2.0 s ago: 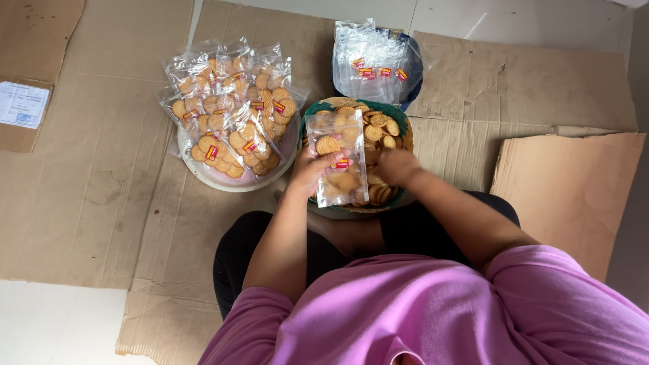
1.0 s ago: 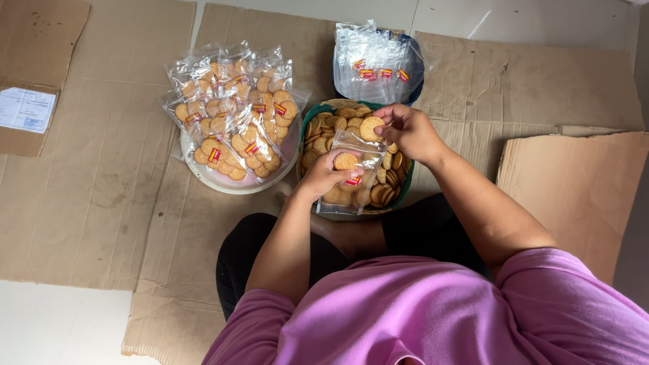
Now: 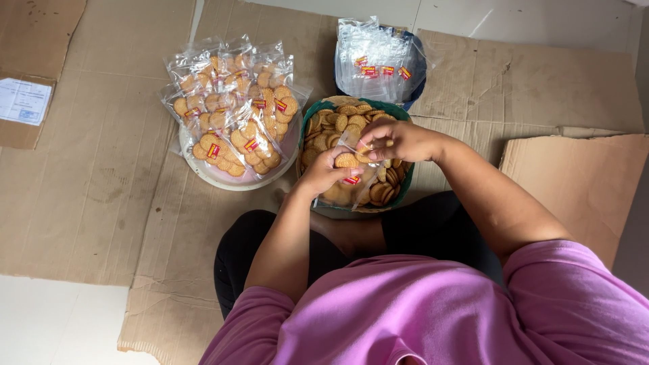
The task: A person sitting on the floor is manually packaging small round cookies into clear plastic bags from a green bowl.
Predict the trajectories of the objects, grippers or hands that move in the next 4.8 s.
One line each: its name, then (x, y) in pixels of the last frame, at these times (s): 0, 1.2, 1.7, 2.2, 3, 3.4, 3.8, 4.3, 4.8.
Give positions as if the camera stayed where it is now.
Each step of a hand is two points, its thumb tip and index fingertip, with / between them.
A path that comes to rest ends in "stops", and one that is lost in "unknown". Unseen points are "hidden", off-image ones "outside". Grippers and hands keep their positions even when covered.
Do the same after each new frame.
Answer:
clear plastic bag with red label: (351, 170) (336, 122) (340, 128) (339, 127) (346, 136) (345, 137) (346, 144) (346, 147) (343, 154)
small round cookie: (365, 153) (350, 123) (350, 131) (339, 133) (346, 140) (337, 147) (340, 155) (335, 160) (331, 163)
left hand: (357, 170)/(356, 153) (326, 143)/(331, 129) (324, 138)/(339, 137) (319, 134)/(342, 138) (332, 142)/(335, 129) (329, 140)/(331, 133) (335, 145)/(332, 138) (332, 146)/(331, 138) (333, 140)/(337, 132)
right hand: (370, 160)/(360, 147) (377, 117)/(381, 103) (366, 138)/(359, 117) (366, 141)/(353, 123) (350, 153)/(350, 132) (357, 159)/(352, 147) (355, 159)/(343, 136) (360, 160)/(348, 147) (356, 170)/(350, 165)

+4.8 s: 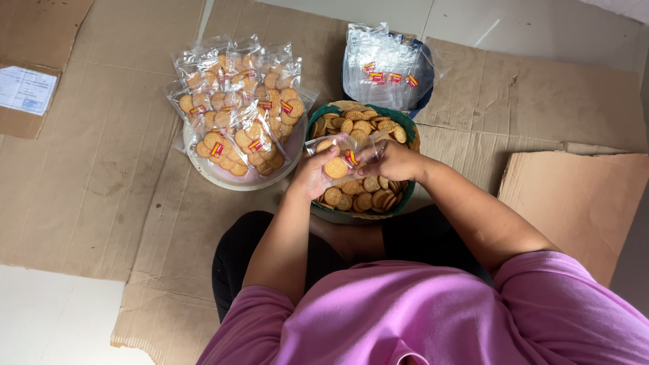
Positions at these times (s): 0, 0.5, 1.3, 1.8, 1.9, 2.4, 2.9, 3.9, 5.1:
clear plastic bag with red label: (348, 158) (352, 149) (361, 159) (354, 140) (354, 140) (344, 127) (344, 121) (345, 136) (366, 148)
small round cookie: (336, 167) (340, 168) (351, 188) (338, 160) (337, 160) (323, 151) (322, 150) (318, 156) (344, 166)
small round cookie: hidden hidden hidden hidden hidden hidden hidden (435, 115) (364, 154)
left hand: (339, 144)/(342, 137) (338, 151)/(341, 134) (353, 182)/(352, 170) (331, 139)/(335, 130) (329, 138)/(332, 128) (319, 142)/(316, 122) (315, 139)/(312, 119) (313, 145)/(316, 123) (354, 160)/(346, 133)
right hand: (360, 175)/(354, 170) (377, 151)/(376, 148) (380, 160)/(379, 160) (384, 144)/(379, 141) (394, 155)/(379, 141) (411, 121)/(401, 91) (386, 205)/(384, 201) (439, 120)/(441, 111) (370, 169)/(375, 153)

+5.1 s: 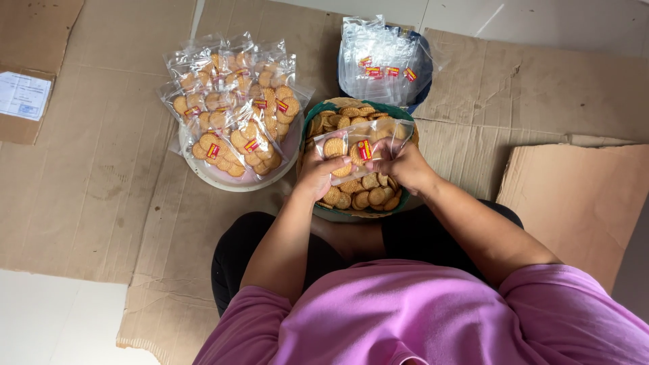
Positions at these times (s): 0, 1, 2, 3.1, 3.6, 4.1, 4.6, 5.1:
clear plastic bag with red label: (362, 148) (365, 148) (364, 144) (354, 149) (349, 141) (346, 142) (349, 144) (342, 133)
small round cookie: (341, 167) (344, 169) (347, 166) (338, 171) (330, 168) (324, 167) (320, 167) (315, 160)
small round cookie: (360, 154) (361, 147) (357, 143) (340, 145) (331, 143) (331, 141) (332, 145) (321, 135)
left hand: (351, 160)/(342, 134) (353, 159)/(346, 135) (356, 154)/(347, 141) (347, 153)/(341, 149) (328, 144)/(335, 147) (323, 144)/(328, 147) (322, 145)/(325, 149) (311, 136)/(317, 139)
right hand: (367, 169)/(372, 153) (374, 150)/(376, 144) (370, 150)/(368, 134) (370, 166)/(357, 137) (387, 137)/(389, 133) (388, 153)/(387, 146) (390, 160)/(390, 156) (389, 139)/(396, 118)

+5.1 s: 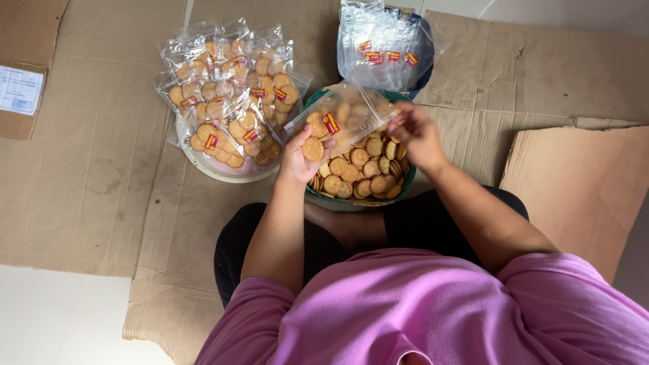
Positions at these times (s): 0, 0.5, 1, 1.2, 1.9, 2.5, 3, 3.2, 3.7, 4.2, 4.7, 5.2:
clear plastic bag with red label: (339, 122) (341, 123) (343, 122) (344, 124) (349, 133) (348, 133) (349, 135) (349, 135) (350, 135) (347, 132) (345, 133) (331, 117)
small round cookie: (312, 149) (316, 151) (316, 149) (318, 151) (324, 155) (326, 155) (327, 156) (325, 155) hidden hidden hidden hidden
small round cookie: (317, 124) (321, 126) (321, 123) (323, 126) (332, 132) (333, 131) (335, 131) (334, 131) hidden hidden hidden hidden
small round cookie: hidden hidden (405, 99) (411, 90) (357, 139) (356, 141) (346, 142) (345, 143) (344, 148) (341, 147) (336, 148) (320, 134)
left hand: (307, 125)/(314, 128) (310, 128)/(318, 129) (311, 125)/(319, 127) (313, 126)/(317, 130) (325, 134)/(326, 129) (328, 137)/(327, 127) (335, 138)/(331, 126) (334, 135)/(331, 123) (339, 145)/(334, 130) (337, 141)/(332, 125) (332, 137)/(330, 120) (311, 123)/(308, 111)
right hand: (387, 127)/(394, 104) (349, 182)/(350, 160) (409, 103)/(421, 97) (414, 97)/(429, 89) (375, 140)/(373, 127) (377, 141)/(367, 125) (372, 140)/(362, 131) (372, 141)/(359, 130) (373, 146)/(353, 124) (369, 147)/(351, 126) (371, 147)/(361, 145) (390, 103)/(389, 94)

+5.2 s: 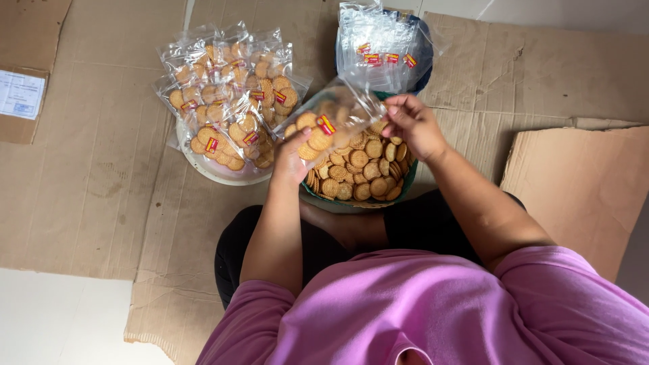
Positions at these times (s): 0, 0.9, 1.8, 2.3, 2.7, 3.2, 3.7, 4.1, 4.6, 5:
clear plastic bag with red label: (331, 122) (324, 121) (359, 146) (369, 163) (355, 157) (354, 152) (341, 137) (340, 135) (331, 131) (333, 135)
small round cookie: (319, 139) (317, 141) (346, 161) hidden hidden hidden hidden hidden hidden hidden
small round cookie: hidden hidden (397, 127) (378, 158) (359, 151) (352, 148) (332, 136) (330, 134) (320, 131) (323, 133)
small round cookie: hidden hidden hidden hidden hidden hidden hidden hidden (379, 145) (393, 133)
left hand: (311, 128)/(307, 117) (302, 136)/(304, 126) (343, 149)/(337, 140) (360, 168)/(351, 159) (349, 163)/(342, 159) (353, 162)/(340, 155) (323, 152)/(322, 148) (326, 150)/(318, 144) (315, 145)/(310, 141) (319, 148)/(313, 143)
right hand: (389, 107)/(387, 98) (311, 190)/(312, 185) (401, 131)/(410, 119) (387, 166)/(388, 151) (365, 158)/(369, 143) (373, 153)/(366, 141) (385, 99)/(378, 91) (371, 187)/(379, 176) (387, 149)/(386, 144) (399, 132)/(399, 132)

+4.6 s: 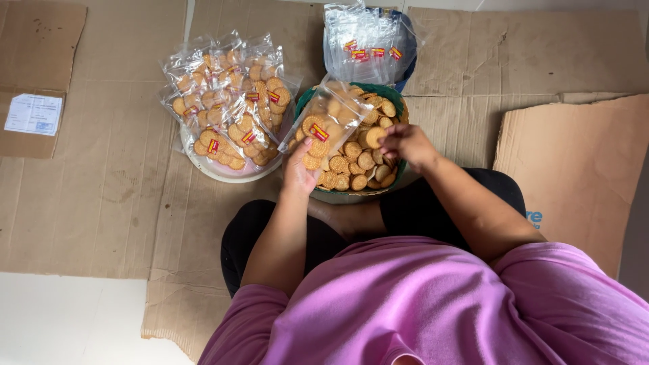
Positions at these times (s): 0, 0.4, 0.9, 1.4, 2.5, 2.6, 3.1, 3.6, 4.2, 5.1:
clear plastic bag with red label: (324, 125) (327, 128) (340, 136) (341, 139) (340, 139) (341, 138) (354, 162) stops
small round cookie: (313, 126) (317, 127) (332, 132) hidden hidden hidden hidden hidden hidden hidden
small round cookie: (375, 137) (387, 123) (379, 105) (362, 142) (348, 142) (352, 139) hidden hidden hidden hidden
left hand: (309, 140)/(304, 137) (313, 143)/(307, 138) (323, 146)/(317, 139) (334, 149)/(323, 138) (335, 148)/(325, 138) (321, 137)/(330, 137) (359, 181)/(357, 165) (362, 180)/(358, 162) (360, 171)/(355, 162) (362, 171)/(360, 156)
right hand: (383, 140)/(382, 135) (393, 122)/(394, 122) (382, 107)/(390, 95) (367, 145)/(352, 133) (355, 139)/(356, 135) (359, 136)/(357, 130) (363, 158)/(358, 153) (361, 161)/(360, 151) (360, 156)/(359, 149) (371, 151)/(373, 140)

